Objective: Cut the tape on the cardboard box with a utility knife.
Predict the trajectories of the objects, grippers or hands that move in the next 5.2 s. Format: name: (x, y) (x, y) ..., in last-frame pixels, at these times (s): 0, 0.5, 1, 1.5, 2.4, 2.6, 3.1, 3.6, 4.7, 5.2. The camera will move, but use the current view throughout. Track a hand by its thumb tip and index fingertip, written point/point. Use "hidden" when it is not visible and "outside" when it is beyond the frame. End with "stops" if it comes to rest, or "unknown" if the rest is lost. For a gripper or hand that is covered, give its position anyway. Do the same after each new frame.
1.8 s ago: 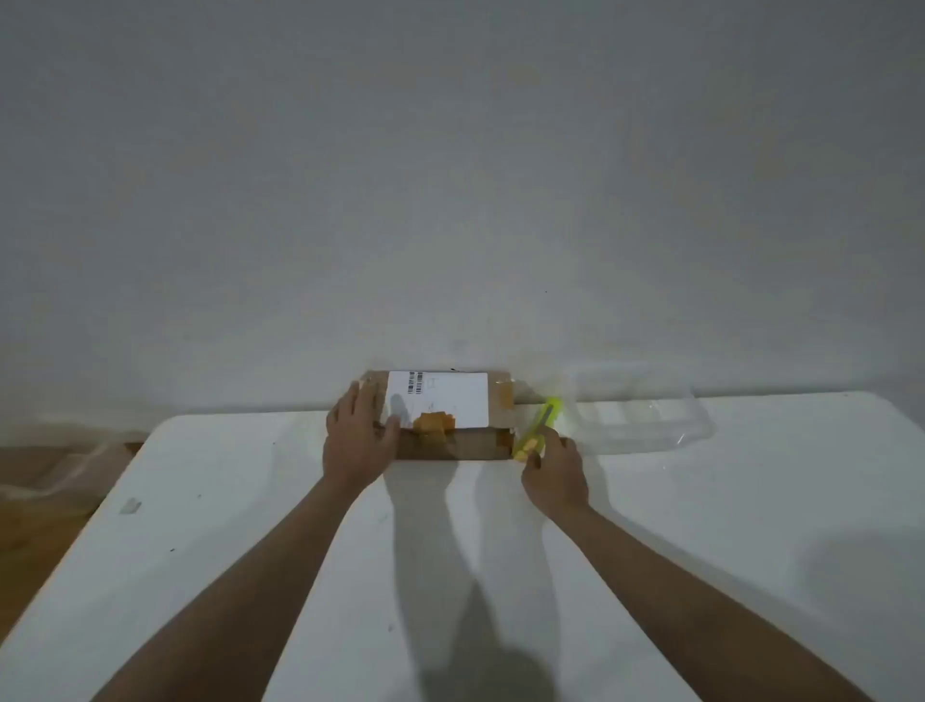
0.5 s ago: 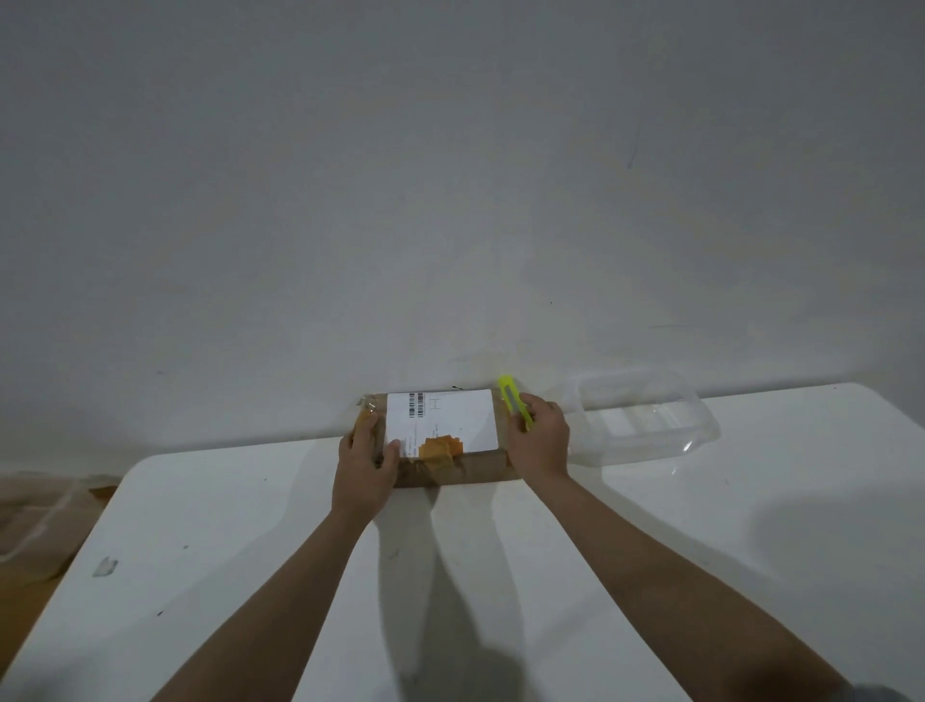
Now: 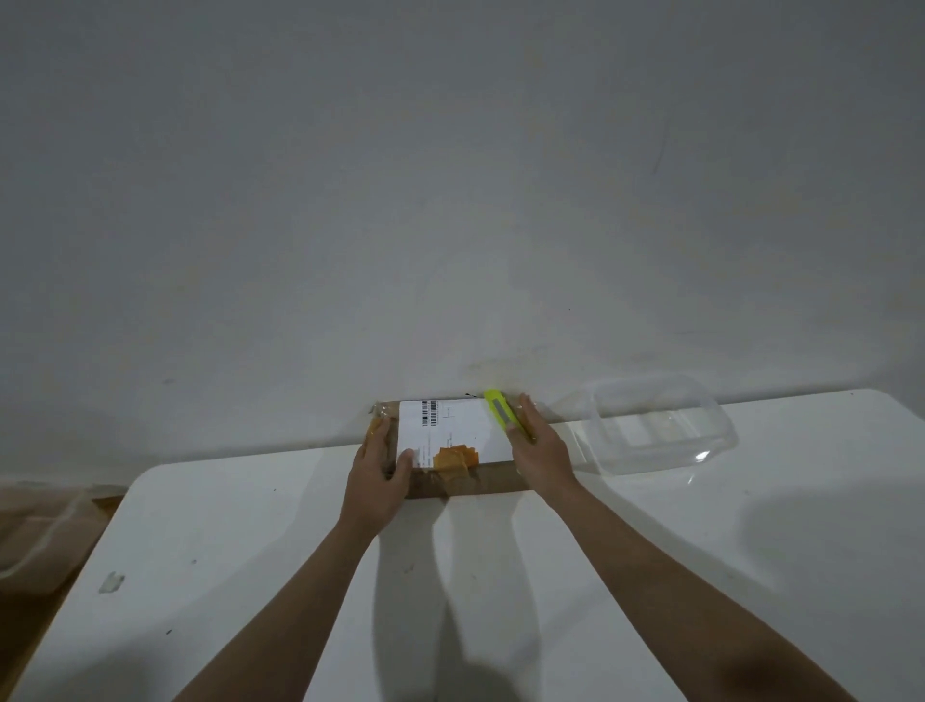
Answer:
brown cardboard box with white label: (454, 446) (499, 498) (526, 576) (532, 580) (532, 580) (532, 580) (532, 580) (532, 580) (539, 586) (553, 606)
yellow-green utility knife: (509, 417) (565, 464) (599, 539) (665, 518) (673, 547) (671, 544) (678, 546) (693, 564) (694, 587) (643, 504)
left hand: (406, 450)/(385, 415) (440, 503)/(408, 456) (477, 593)/(429, 539) (559, 576)/(532, 515) (591, 579)/(555, 508) (585, 573)/(554, 511) (586, 575)/(553, 509) (593, 577)/(553, 509) (607, 584)/(555, 506) (563, 588)/(551, 533)
right hand: (513, 422)/(521, 394) (568, 468)/(576, 429) (603, 567)/(605, 541) (668, 543)/(660, 552) (678, 552)/(666, 522) (677, 546)/(664, 518) (681, 544)/(669, 524) (698, 563)/(681, 542) (697, 602)/(678, 616) (640, 500)/(630, 525)

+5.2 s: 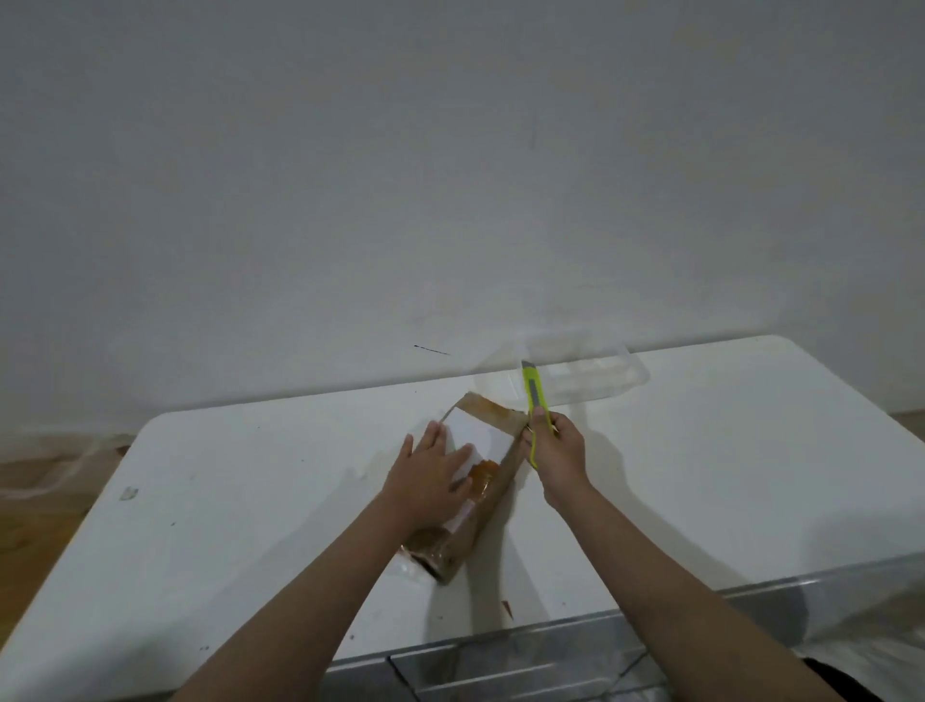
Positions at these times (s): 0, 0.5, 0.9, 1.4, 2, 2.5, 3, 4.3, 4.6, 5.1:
yellow-green utility knife: (538, 410) (521, 408) (538, 451) (517, 444) (534, 495) (538, 493) (538, 493) (552, 572) (557, 563) (545, 518)
left hand: (472, 472)/(470, 439) (473, 489)/(454, 433) (473, 489)/(457, 432) (476, 487)/(455, 431) (478, 491)/(458, 435) (476, 489)/(455, 434) (478, 491)/(456, 435) (479, 490)/(455, 435) (479, 483)/(451, 434) (472, 484)/(440, 444)
right hand: (535, 407)/(528, 426) (521, 407)/(513, 418) (542, 450)/(543, 440) (519, 440)/(516, 431) (537, 485)/(528, 477) (545, 489)/(537, 480) (540, 493)/(533, 482) (558, 569)/(548, 560) (566, 562)/(556, 552) (546, 514)/(539, 516)

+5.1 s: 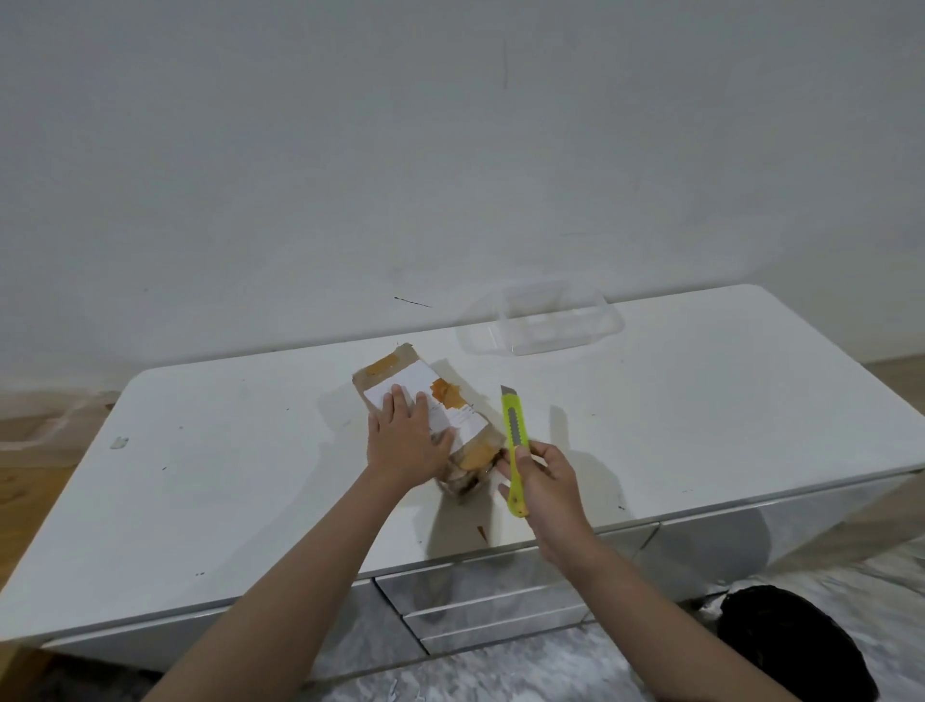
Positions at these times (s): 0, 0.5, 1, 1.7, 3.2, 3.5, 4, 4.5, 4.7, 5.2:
brown cardboard box with white label: (431, 420) (403, 413) stops
yellow-green utility knife: (516, 450) (506, 400) (525, 433) (524, 428) (518, 459) (544, 447) (523, 414) (516, 406) (514, 406) (502, 396)
left hand: (449, 424)/(419, 388) (460, 429)/(439, 389) (464, 426)/(463, 390) (470, 430)/(464, 390) (466, 429)/(463, 389) (466, 428)/(464, 390) (462, 430)/(465, 393) (462, 430)/(465, 392) (462, 429)/(465, 391) (442, 402)/(381, 385)
right hand: (517, 447)/(511, 449) (505, 393)/(503, 395) (533, 428)/(529, 418) (527, 423)/(523, 414) (523, 457)/(515, 448) (552, 444)/(546, 433) (531, 411)/(521, 414) (524, 403)/(512, 406) (520, 407)/(507, 405) (507, 398)/(500, 382)

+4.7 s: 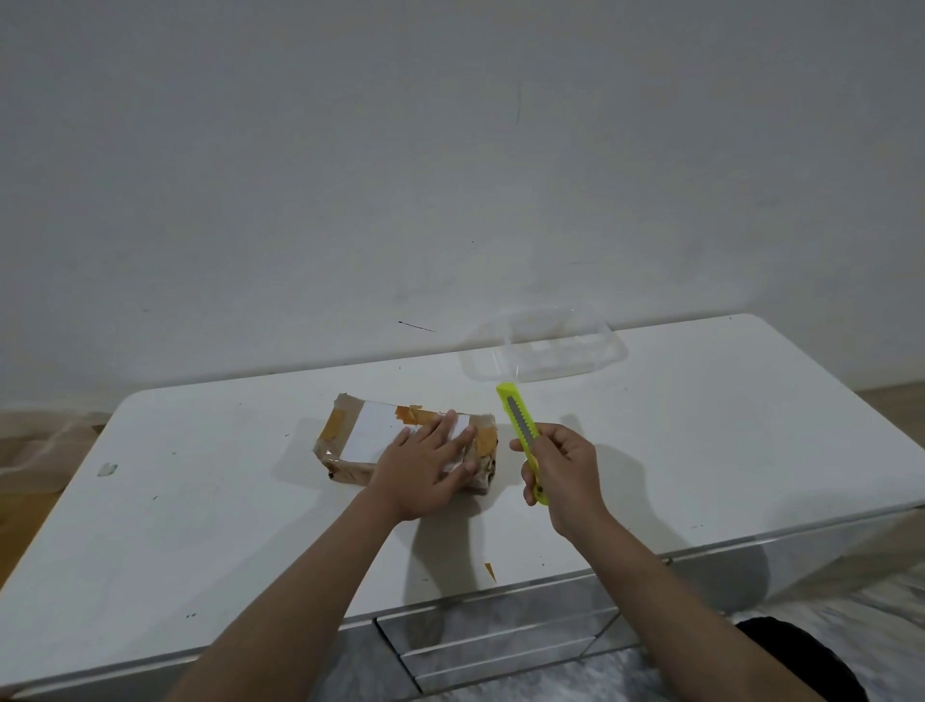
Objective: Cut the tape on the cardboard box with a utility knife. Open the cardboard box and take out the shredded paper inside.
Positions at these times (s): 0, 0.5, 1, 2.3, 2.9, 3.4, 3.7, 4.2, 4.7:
yellow-green utility knife: (525, 439) (511, 427) (504, 393) (483, 366) stops
left hand: (471, 461)/(472, 420) (449, 432)/(386, 413) (449, 448)/(389, 405) (441, 469)/(400, 403) (359, 460)/(345, 417) (369, 468)/(331, 427) (369, 459)/(318, 429) (371, 448)/(314, 414) (374, 447)/(308, 403)
right hand: (532, 440)/(519, 437) (518, 430)/(510, 413) (500, 398)/(515, 395) (420, 371)/(402, 346) (451, 414)/(463, 392) (471, 439)/(493, 401) (475, 434)/(490, 407) (475, 410)/(491, 393) (477, 407)/(490, 390)

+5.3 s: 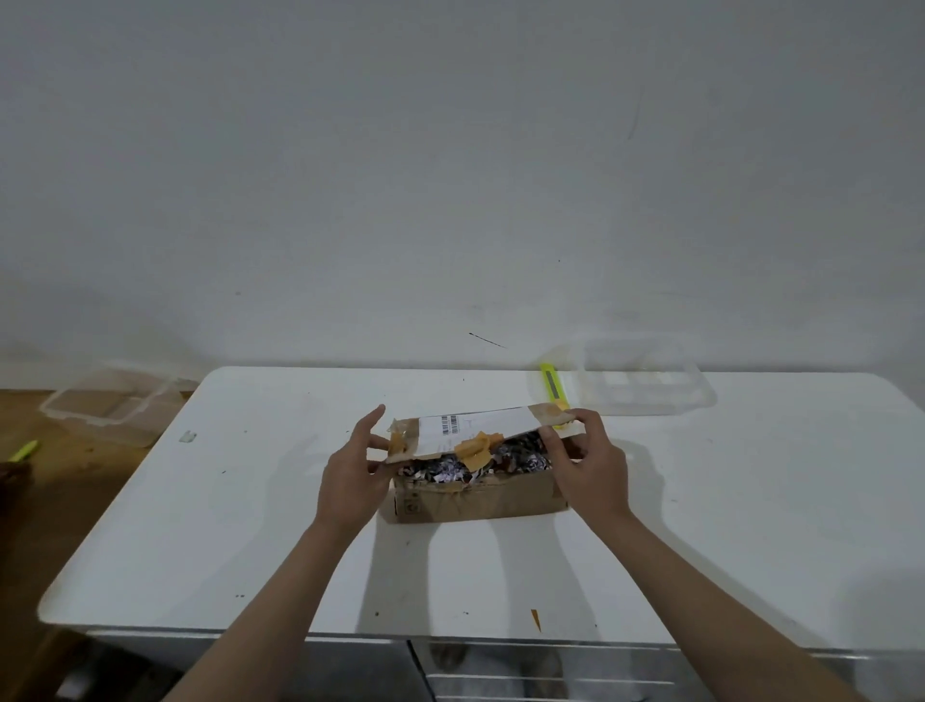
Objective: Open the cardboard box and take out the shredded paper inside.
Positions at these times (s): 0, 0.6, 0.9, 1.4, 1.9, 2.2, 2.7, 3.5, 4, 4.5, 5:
left hand: (398, 456)/(383, 408) (401, 451)/(387, 447) (401, 467)/(398, 461) (388, 446)/(392, 448) (396, 428)/(385, 429) (433, 467)/(410, 413) (440, 474)/(419, 405) (424, 417)/(430, 419) (428, 417)/(436, 406) (435, 419)/(441, 415) (435, 417)/(443, 412)
right hand: (545, 428)/(563, 416) (547, 415)/(562, 416) (551, 415)/(560, 422) (556, 415)/(555, 412) (549, 418)/(551, 386) (535, 417)/(545, 374) (514, 416)/(513, 405) (509, 411)/(510, 412) (513, 411)/(511, 405) (503, 413)/(506, 404) (504, 412)/(507, 405)

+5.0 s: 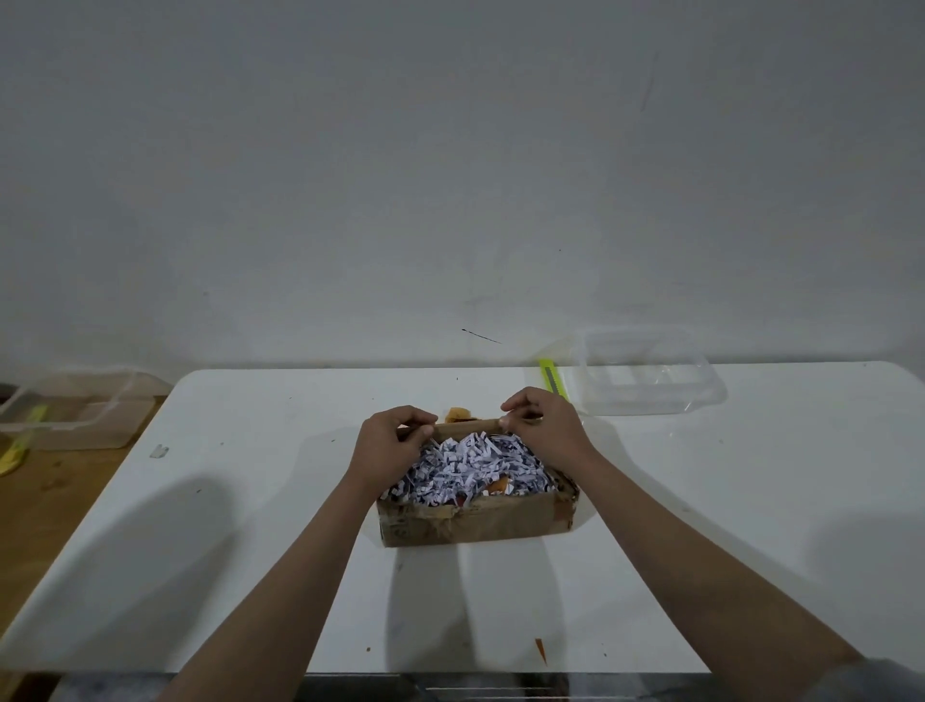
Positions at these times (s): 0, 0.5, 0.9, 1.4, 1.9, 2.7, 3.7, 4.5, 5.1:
white shredded paper: (470, 469) (475, 469) (468, 468) (472, 470) (476, 472) (472, 470) (469, 475) (469, 485) (463, 493)
left hand: (427, 428)/(435, 422) (438, 459)/(436, 437) (445, 452)/(436, 453) (447, 461)/(439, 441) (472, 454)/(459, 440) (444, 426)/(426, 436) (460, 419)/(449, 447) (438, 415)/(447, 455) (462, 435)/(450, 461)
right hand: (501, 420)/(504, 412) (510, 449)/(512, 429) (485, 460)/(505, 439) (484, 460)/(496, 435) (481, 466)/(488, 443) (513, 460)/(520, 449) (483, 444)/(490, 436) (486, 449)/(492, 440) (474, 458)/(476, 451)

